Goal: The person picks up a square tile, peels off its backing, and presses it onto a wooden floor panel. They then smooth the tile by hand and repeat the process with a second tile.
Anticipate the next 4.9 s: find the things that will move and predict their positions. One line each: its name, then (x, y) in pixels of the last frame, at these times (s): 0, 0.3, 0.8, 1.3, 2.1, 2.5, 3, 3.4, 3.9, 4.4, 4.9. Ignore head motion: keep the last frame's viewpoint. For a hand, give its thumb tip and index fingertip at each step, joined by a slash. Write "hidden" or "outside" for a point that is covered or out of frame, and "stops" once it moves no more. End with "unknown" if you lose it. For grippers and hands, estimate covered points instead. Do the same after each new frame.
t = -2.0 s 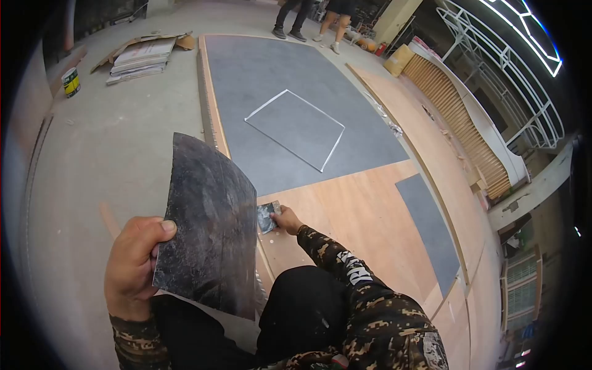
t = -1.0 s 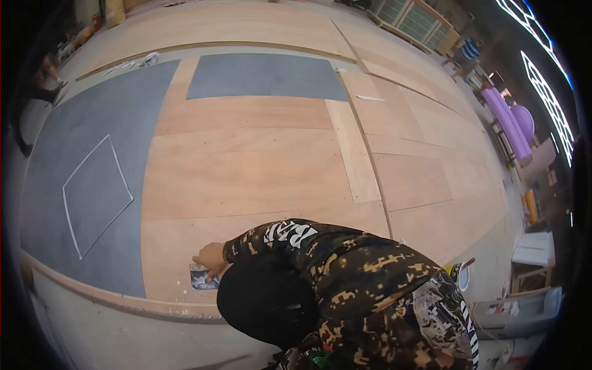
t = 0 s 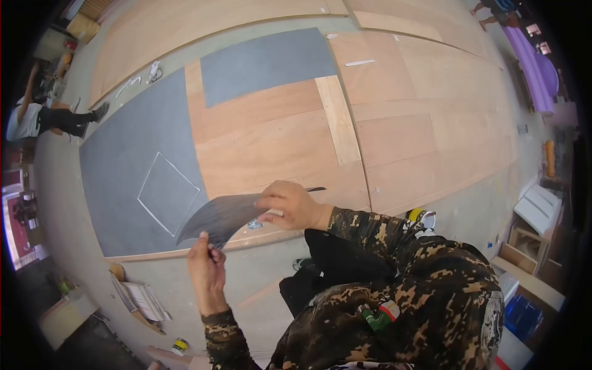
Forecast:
gray square vinyl tile: (231, 211) (243, 177) (260, 117) (277, 113) (252, 102) (284, 111) (244, 72) (242, 70) (207, 44) (231, 59) (286, 72)
left hand: (200, 231)/(206, 247) (232, 188)/(232, 206) (280, 124)/(279, 141) (301, 109)/(302, 130) (220, 120)/(225, 118) (209, 91)/(219, 87) (159, 55)/(163, 58) (151, 35)/(154, 40) (198, 20)/(184, 23) (228, 46)/(215, 44) (290, 60)/(279, 48)
right hand: (264, 217)/(264, 206) (264, 205)/(260, 192) (291, 149)/(291, 142) (317, 129)/(322, 128) (324, 90)/(332, 96) (374, 64)/(384, 71) (443, 79)/(445, 81) (434, 101)/(429, 103) (410, 85)/(409, 82) (251, 57)/(260, 39) (316, 57)/(323, 56)

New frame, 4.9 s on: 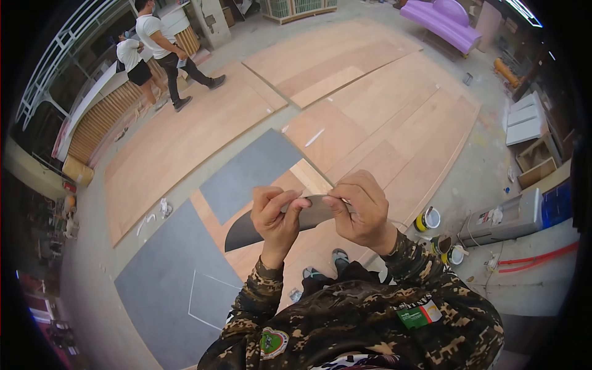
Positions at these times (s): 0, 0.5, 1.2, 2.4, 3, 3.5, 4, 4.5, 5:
gray square vinyl tile: (313, 211) (301, 202) (313, 191) (319, 200) (295, 240) (232, 353) outside (234, 341) (297, 308)
left hand: (307, 195)/(294, 188) (224, 216)/(209, 216) (213, 219)/(221, 218) (187, 244)/(182, 237) (219, 295)/(219, 289) outside outside outside outside
right hand: (330, 195)/(336, 195) (361, 176)/(367, 179) (405, 142)/(409, 146) (382, 158)/(380, 154) (351, 193)/(347, 190) (256, 276)/(247, 273) (314, 287)/(323, 278) (376, 295)/(382, 287) (334, 238)/(333, 234)

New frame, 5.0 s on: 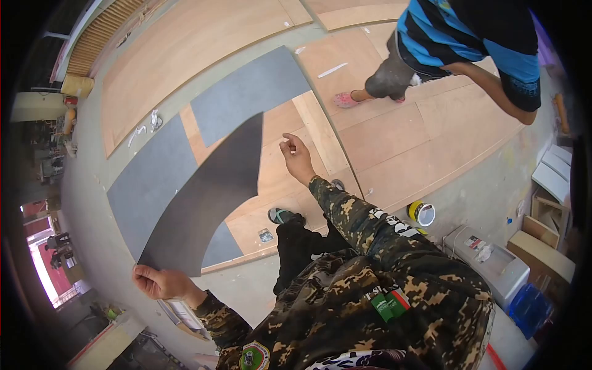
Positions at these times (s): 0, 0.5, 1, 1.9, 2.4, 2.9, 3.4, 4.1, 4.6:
gray square vinyl tile: (208, 199) (226, 202) (212, 191) (238, 173) (250, 168) (244, 170) (255, 157) (270, 154) (274, 150)
left hand: (134, 270)/(140, 264) (150, 254)/(158, 251) (152, 239)/(160, 237) (173, 221)/(181, 219) (180, 208)/(188, 209) (187, 194)/(194, 196) (194, 156)/(197, 157) (217, 136)/(217, 141) (222, 137)/(223, 144)
right hand: (282, 143)/(284, 140) (304, 147)/(304, 149) (294, 139)/(297, 142) (314, 140)/(319, 145) (312, 149)/(316, 152) (304, 145)/(307, 148) (292, 118)/(297, 120) (300, 114)/(304, 118) (298, 108)/(302, 113)

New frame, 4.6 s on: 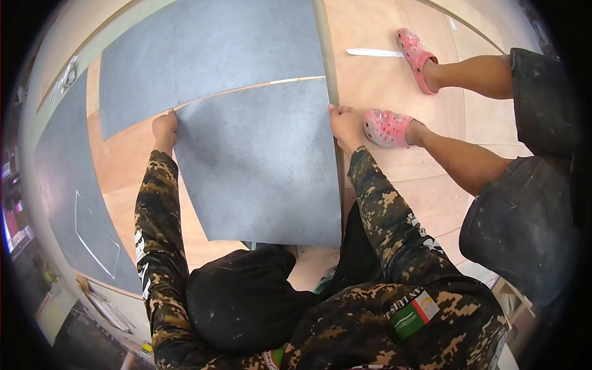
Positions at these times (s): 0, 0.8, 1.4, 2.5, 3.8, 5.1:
right hand: (329, 106)/(331, 116) (330, 102)/(331, 112) (330, 102)/(332, 111) (332, 103)/(334, 111) (329, 101)/(335, 94) (286, 103)/(286, 81)

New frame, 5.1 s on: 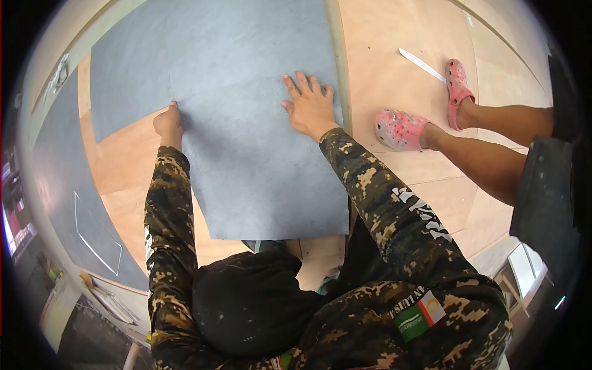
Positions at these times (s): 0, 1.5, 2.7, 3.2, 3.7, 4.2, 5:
right hand: (287, 100)/(288, 76) (337, 113)/(347, 107) (337, 107)/(341, 96) stops

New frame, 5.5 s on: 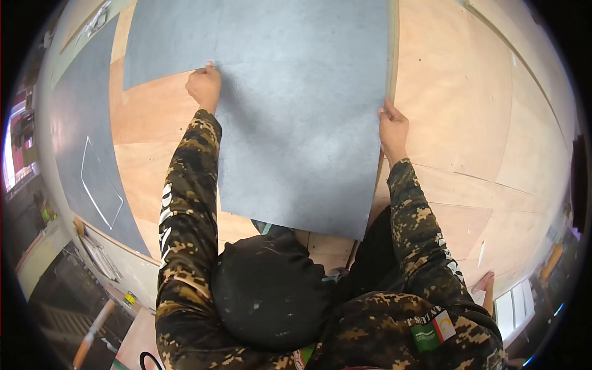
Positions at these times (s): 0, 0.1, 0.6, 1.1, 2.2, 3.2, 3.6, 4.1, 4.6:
left hand: (214, 65)/(211, 71) (227, 58)/(226, 63) (306, 89)/(282, 60) (320, 99)/(297, 61) (379, 110)/(368, 72) (219, 78)/(210, 83) (223, 72)/(220, 81) stops

